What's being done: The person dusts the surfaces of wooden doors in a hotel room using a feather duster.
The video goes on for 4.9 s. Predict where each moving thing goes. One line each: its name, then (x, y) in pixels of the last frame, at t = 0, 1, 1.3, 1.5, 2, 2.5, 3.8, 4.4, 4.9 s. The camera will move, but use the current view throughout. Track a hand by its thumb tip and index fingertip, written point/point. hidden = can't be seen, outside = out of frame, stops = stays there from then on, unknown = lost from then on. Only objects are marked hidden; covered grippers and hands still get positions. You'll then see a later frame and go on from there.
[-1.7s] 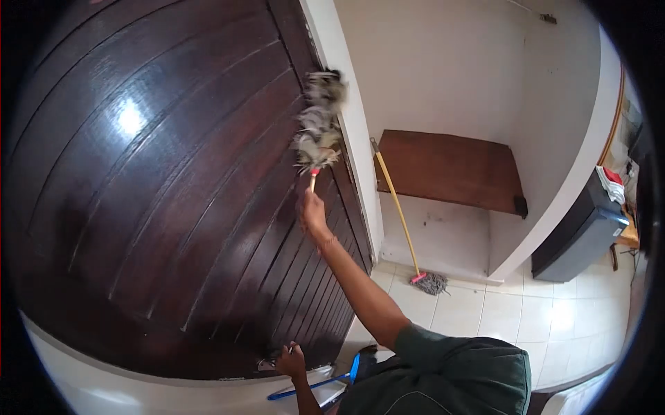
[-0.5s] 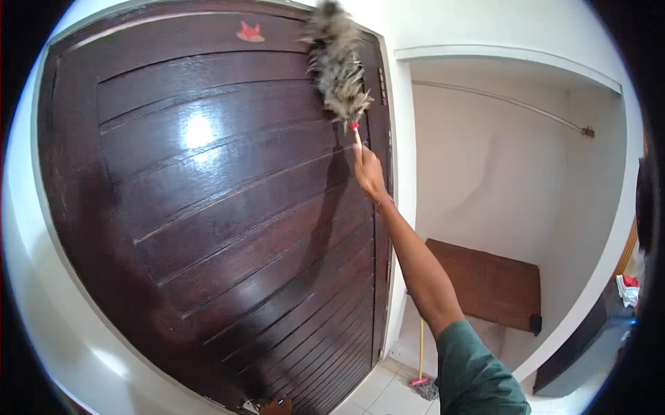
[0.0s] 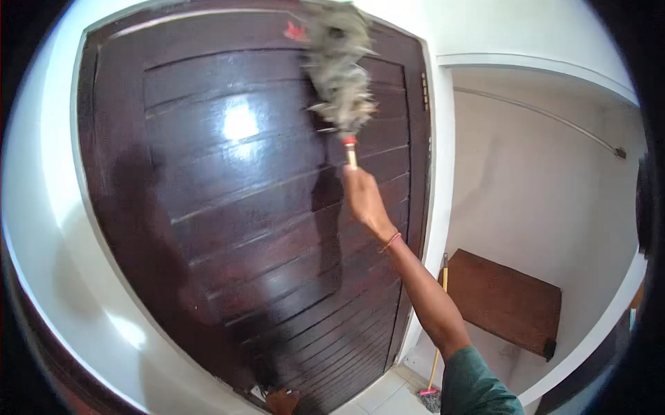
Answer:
feather duster: (341, 81) (273, 372) (310, 376) (340, 379) (312, 406) outside (346, 400) outside hidden
left hand: (295, 391)/(289, 394) (293, 393)/(282, 388) (328, 409)/(304, 411) outside outside outside outside outside outside
right hand: (348, 166)/(349, 181) (330, 350)/(331, 349) (360, 356)/(364, 356) (382, 358)/(380, 358) (345, 389)/(349, 384) (331, 412)/(332, 410) (374, 382)/(374, 380) outside outside

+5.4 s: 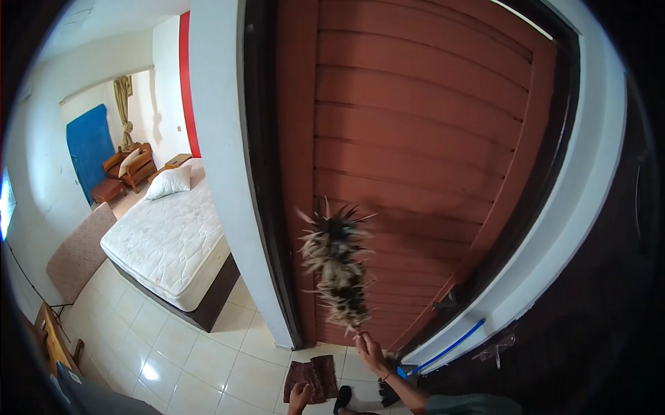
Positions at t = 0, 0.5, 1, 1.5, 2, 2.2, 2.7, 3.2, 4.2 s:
feather duster: (339, 273) (319, 273) (321, 230) (331, 230) (378, 208) (398, 211) (355, 197) (319, 184) (443, 49)
left hand: (309, 385)/(306, 381) (317, 334)/(317, 332) (310, 313)/(311, 314) (309, 313)/(312, 314) (311, 317)/(314, 318) (312, 318)/(315, 319) (314, 321)/(317, 322) (309, 319)/(312, 319) (309, 319)/(312, 321)
right hand: (359, 339)/(356, 342) (357, 312)/(356, 314) (357, 273)/(354, 277) (365, 276)/(365, 283) (370, 270)/(366, 276) (357, 266)/(356, 275) (361, 261)/(361, 270) (355, 243)/(350, 248) (416, 106)/(399, 115)

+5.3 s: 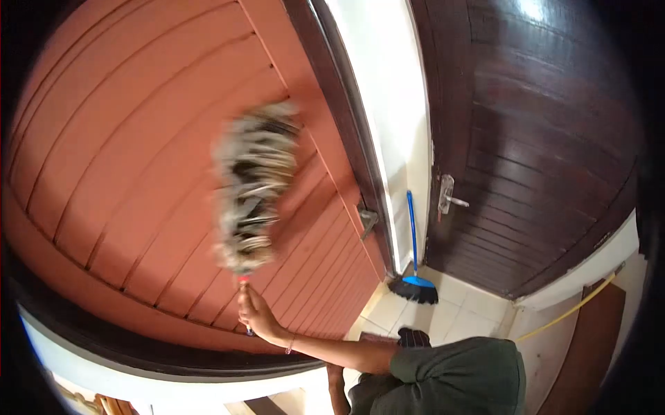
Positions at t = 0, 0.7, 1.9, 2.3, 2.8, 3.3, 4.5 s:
feather duster: (253, 197) (330, 221) (149, 257) (173, 283) (237, 174) (318, 197) (205, 204)
left hand: (334, 356)/(338, 350) (332, 362)/(334, 357) (329, 361)/(332, 356) (330, 367)/(334, 360) (325, 365)/(327, 358) (321, 366)/(324, 359) (323, 371)/(327, 359)
right hand: (243, 291)/(237, 299) (286, 270)/(284, 275) (239, 278)/(240, 280) (254, 274)/(260, 275) (273, 260)/(278, 269) (305, 262)/(306, 270) (287, 255)/(289, 262)

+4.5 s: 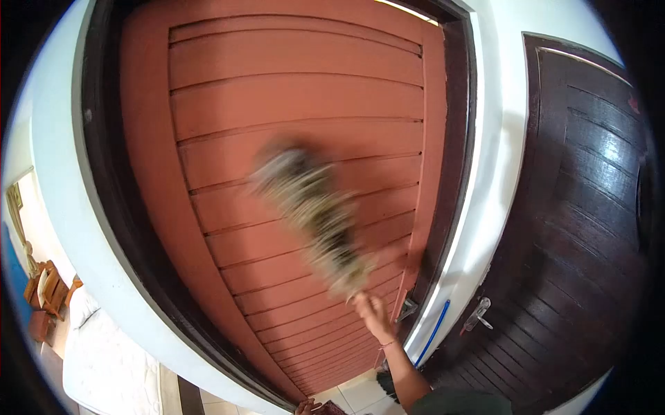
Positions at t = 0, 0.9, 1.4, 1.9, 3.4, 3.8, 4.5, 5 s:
feather duster: (317, 223) (327, 236) (375, 218) (405, 230) (400, 232) (401, 222) (250, 273) (255, 269)
left hand: (306, 407)/(313, 399) (302, 405)/(306, 401) (301, 409)/(306, 404) (299, 409)/(304, 406) (298, 406)/(304, 403) (301, 410)/(303, 403) (299, 406)/(305, 404) (291, 408)/(297, 406)
right hand: (360, 298)/(356, 304) (362, 309)/(353, 315) (370, 306)/(359, 311) (378, 302)/(367, 308) (380, 300)/(368, 312) (378, 302)/(373, 313) (328, 316)/(333, 324) (324, 309)/(325, 314)

